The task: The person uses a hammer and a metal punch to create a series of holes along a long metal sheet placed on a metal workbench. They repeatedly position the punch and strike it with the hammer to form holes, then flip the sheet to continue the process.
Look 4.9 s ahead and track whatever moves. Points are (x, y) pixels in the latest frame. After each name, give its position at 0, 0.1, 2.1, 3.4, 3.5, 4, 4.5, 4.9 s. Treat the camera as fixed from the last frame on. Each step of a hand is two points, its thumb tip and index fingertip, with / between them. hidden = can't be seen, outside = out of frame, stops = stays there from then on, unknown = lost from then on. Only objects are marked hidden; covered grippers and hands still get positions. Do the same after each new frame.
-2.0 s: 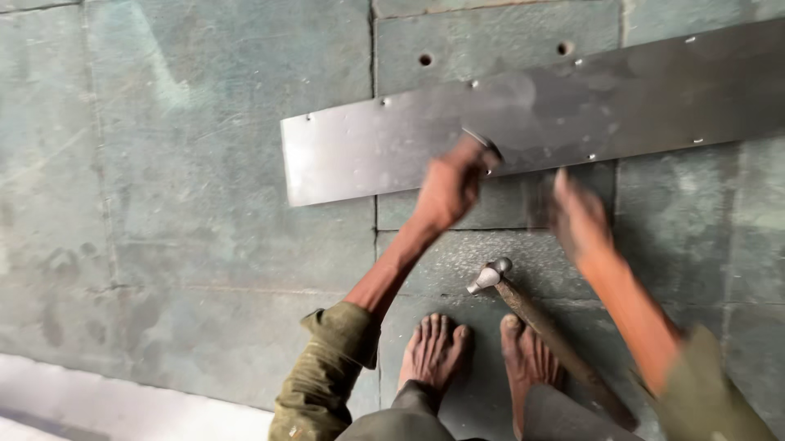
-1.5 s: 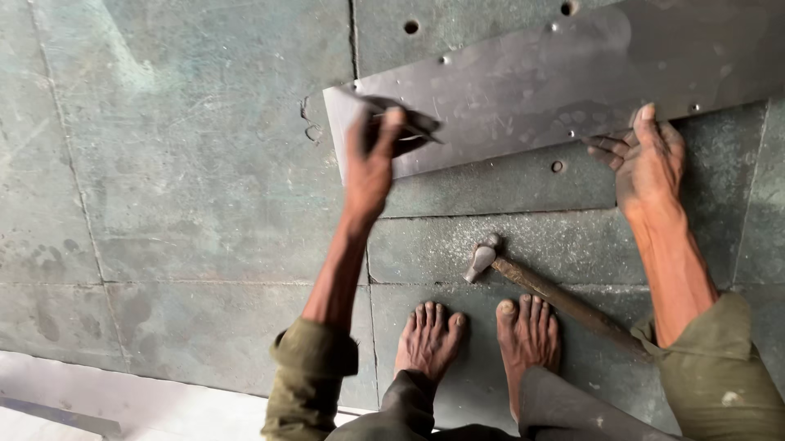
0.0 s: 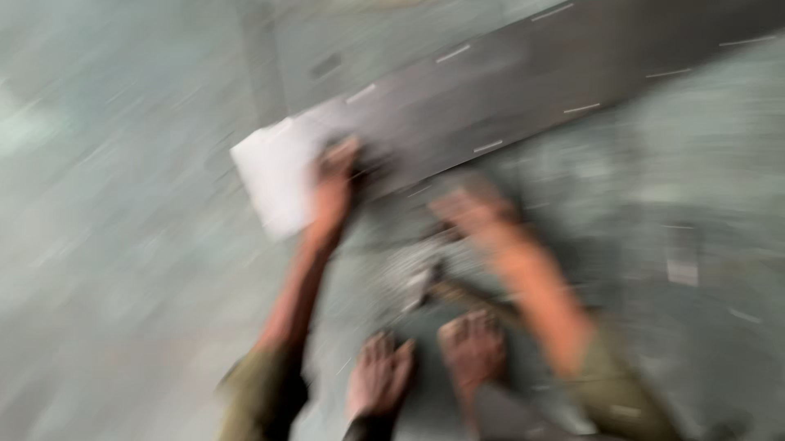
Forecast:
long metal sheet with holes: (540, 74) (574, 45) (565, 71) (599, 63) (591, 80) (575, 100) (588, 124) (588, 124)
ball-peen hammer with wooden handle: (472, 300) (472, 300) (492, 246) (491, 318) (491, 318) (491, 318) (491, 318) (521, 325)
thin metal punch: hidden (346, 162) hidden (353, 152) (364, 155) (378, 156) (339, 136) (399, 143)
left hand: (350, 156)/(353, 125) (331, 144)/(321, 134) (382, 194)/(394, 167) (370, 170)/(365, 181) (378, 168)/(370, 182) (395, 169)/(381, 178) (371, 151)/(382, 151) (411, 150)/(415, 150)
right hand: (460, 179)/(459, 169) (421, 187)/(441, 166) (497, 268)/(504, 243) (532, 127)/(528, 135) (544, 128)/(537, 135) (563, 119)/(550, 121) (519, 211)/(525, 223) (521, 343)/(530, 320)

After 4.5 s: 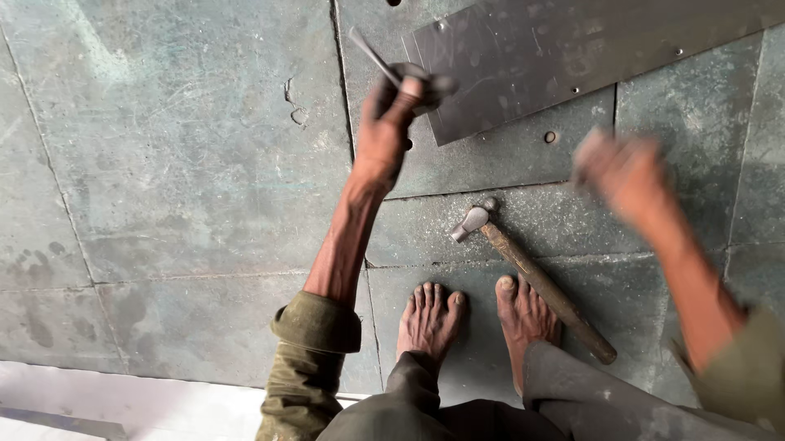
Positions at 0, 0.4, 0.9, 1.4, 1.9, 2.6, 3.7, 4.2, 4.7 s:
long metal sheet with holes: (675, 22) (675, 22) (675, 22) (675, 22) outside (648, 11) outside outside outside
ball-peen hammer with wooden handle: (534, 277) (565, 286) (669, 172) (602, 271) (517, 219) (519, 167) (525, 54) (581, 27) (658, 150)
thin metal punch: (386, 67) (451, 79) (495, 127) (450, 123) (407, 93) (421, 127) (466, 128) (463, 118) (417, 128)
small metal nut: hidden hidden hidden hidden (462, 161) (458, 249) stops
left hand: (419, 84)/(432, 88) (463, 87)/(468, 88) (481, 128)/(491, 114) (446, 139)/(459, 135) (421, 124)/(420, 139) (425, 131)/(404, 140) (419, 115)/(484, 81) (424, 111)/(483, 75) (403, 147)/(404, 123)
right hand: (579, 165)/(583, 179) (563, 307)/(575, 286) (668, 212)/(689, 172) (598, 270)/(594, 259) (510, 212)/(512, 202) (536, 185)/(522, 153) (532, 65)/(530, 28) (581, 51)/(583, 11) (636, 155)/(646, 118)

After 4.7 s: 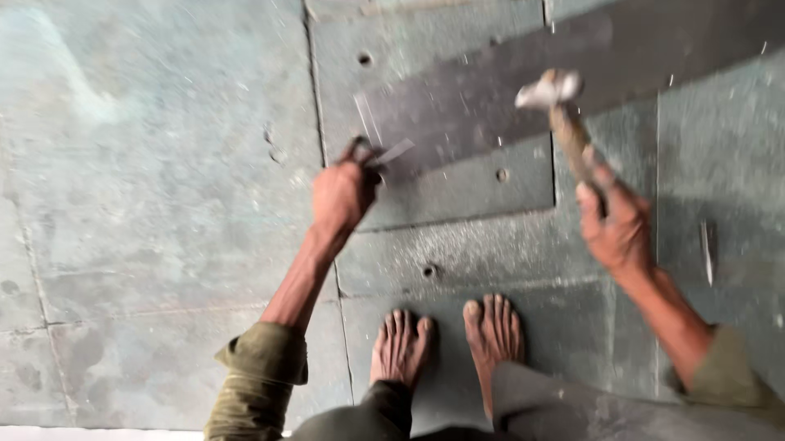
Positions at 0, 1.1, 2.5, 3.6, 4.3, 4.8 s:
long metal sheet with holes: (638, 43) (552, 62) (536, 64) (491, 108) (475, 121) (466, 126)
ball-peen hammer with wooden handle: (584, 159) (569, 216) (462, 98) (474, 112) (516, 218) (520, 221)
thin metal punch: (390, 154) (248, 141) (256, 182) (160, 257) (165, 261) (207, 250)
left hand: (378, 171)/(378, 150) (275, 150)/(268, 155) (283, 198)/(282, 208) (191, 245)/(190, 260) (199, 258)/(193, 268) (213, 256)/(212, 268)
right hand: (575, 171)/(578, 141) (580, 245)/(581, 203) (484, 120)/(477, 85) (499, 144)/(492, 110) (528, 242)/(522, 212) (539, 252)/(534, 215)

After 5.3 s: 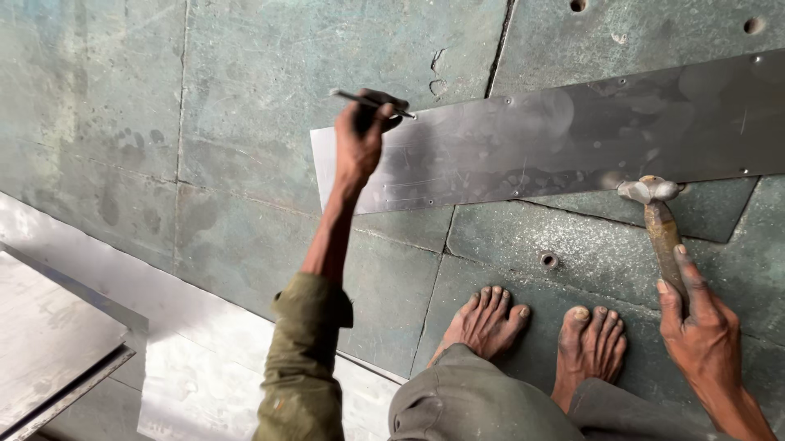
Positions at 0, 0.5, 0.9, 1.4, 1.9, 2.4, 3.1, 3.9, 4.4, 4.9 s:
long metal sheet with holes: (638, 126) (638, 126) (638, 126) (648, 140) (660, 187) (657, 190) (651, 189) (650, 189) (681, 171) (680, 175)
ball-peen hammer with wooden handle: (669, 254) (670, 249) (665, 268) (615, 311) (663, 294) (663, 294) (663, 294) (663, 294) (663, 294) hidden
thin metal punch: (372, 104) (395, 94) (436, 83) (438, 98) (457, 179) (492, 213) (486, 220) (447, 217) (605, 182) (578, 177)
left hand: (387, 104)/(391, 103) (406, 98)/(408, 101) (441, 94)/(454, 82) (415, 120)/(419, 119) (441, 202)/(433, 201) (442, 212)/(440, 204) (445, 211)/(444, 202) (447, 203)/(448, 197) (449, 194)/(440, 197) (453, 196)/(443, 199)
right hand: (664, 290)/(681, 251) (661, 289)/(683, 250) (653, 301)/(672, 261) (627, 333)/(637, 311) (470, 195)/(460, 187) (515, 220)/(512, 212) (502, 237)/(505, 224) (439, 234)/(432, 228) (629, 191)/(620, 186) (576, 194)/(576, 192)

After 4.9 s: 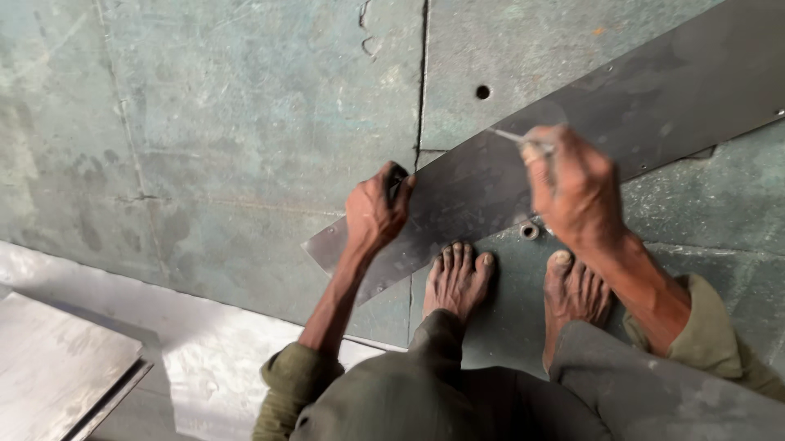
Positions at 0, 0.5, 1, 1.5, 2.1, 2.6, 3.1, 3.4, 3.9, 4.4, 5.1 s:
long metal sheet with holes: (638, 113) (639, 125) (624, 112) (663, 109) (688, 90) (668, 90) (690, 78) (567, 111) (550, 82) (554, 67) (582, 73)
ball-peen hammer with wooden handle: hidden hidden hidden (600, 277) (598, 147) (480, 181) (623, 259) (694, 304) (690, 266) (609, 191) (588, 81)
thin metal punch: (522, 141) (554, 184) (562, 189) (604, 291) hidden hidden hidden hidden (751, 263) stops
left hand: (406, 182)/(398, 186) (407, 181)/(396, 185) (401, 177)/(395, 181) (425, 163)/(396, 156) (395, 170)/(369, 190) (398, 169)/(372, 182) (367, 166)/(346, 182) (239, 177)/(219, 183) (497, 163)/(488, 72) (500, 164)/(495, 63) (500, 174)/(470, 78)
right hand: (523, 161)/(524, 158) (500, 196)/(487, 200) (516, 141)/(517, 136) (599, 297)/(622, 270) (592, 170)/(598, 121) (502, 200)/(477, 176) (618, 253)/(622, 229) (674, 341)/(691, 325) (682, 305)/(712, 269) (610, 216)/(612, 179) (611, 116)/(610, 72)

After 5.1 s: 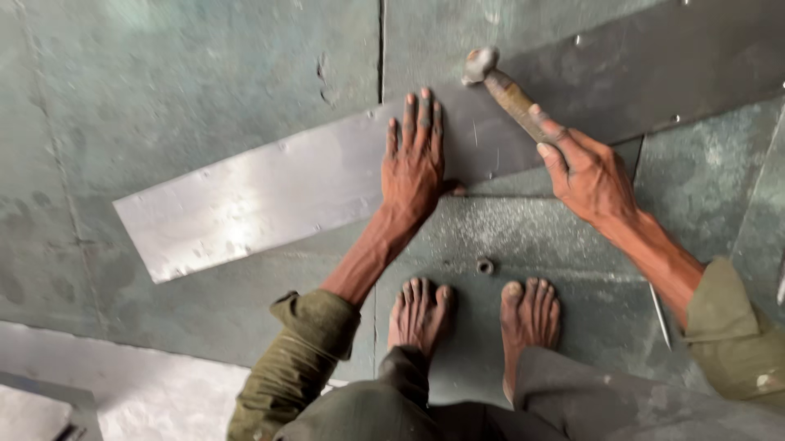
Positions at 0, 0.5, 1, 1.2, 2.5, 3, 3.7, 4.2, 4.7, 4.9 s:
long metal sheet with holes: (527, 104) (517, 124) (445, 120) (442, 128) (441, 119) (458, 100) (448, 118) (385, 162) (382, 164) (379, 167)
ball-peen hammer with wooden handle: (530, 118) (573, 188) (586, 124) (523, 100) (630, 188) (637, 91) (603, 51) (659, 202) (577, 209) (641, 130)
left hand: (458, 195)/(429, 107) (462, 102)/(433, 89) (458, 190)/(481, 159) (447, 180)/(480, 158) (480, 177)/(525, 103) (491, 118)/(495, 79) (425, 85)/(401, 85) (462, 175)/(486, 118) (461, 199)/(507, 121) (460, 195)/(513, 129)
right hand: (552, 146)/(549, 108) (583, 216)/(589, 174) (584, 156)/(592, 115) (537, 131)/(529, 91) (626, 216)/(635, 179) (652, 152)/(658, 107) (617, 84)/(618, 38) (656, 240)/(677, 197) (595, 237)/(592, 205) (620, 163)/(630, 122)

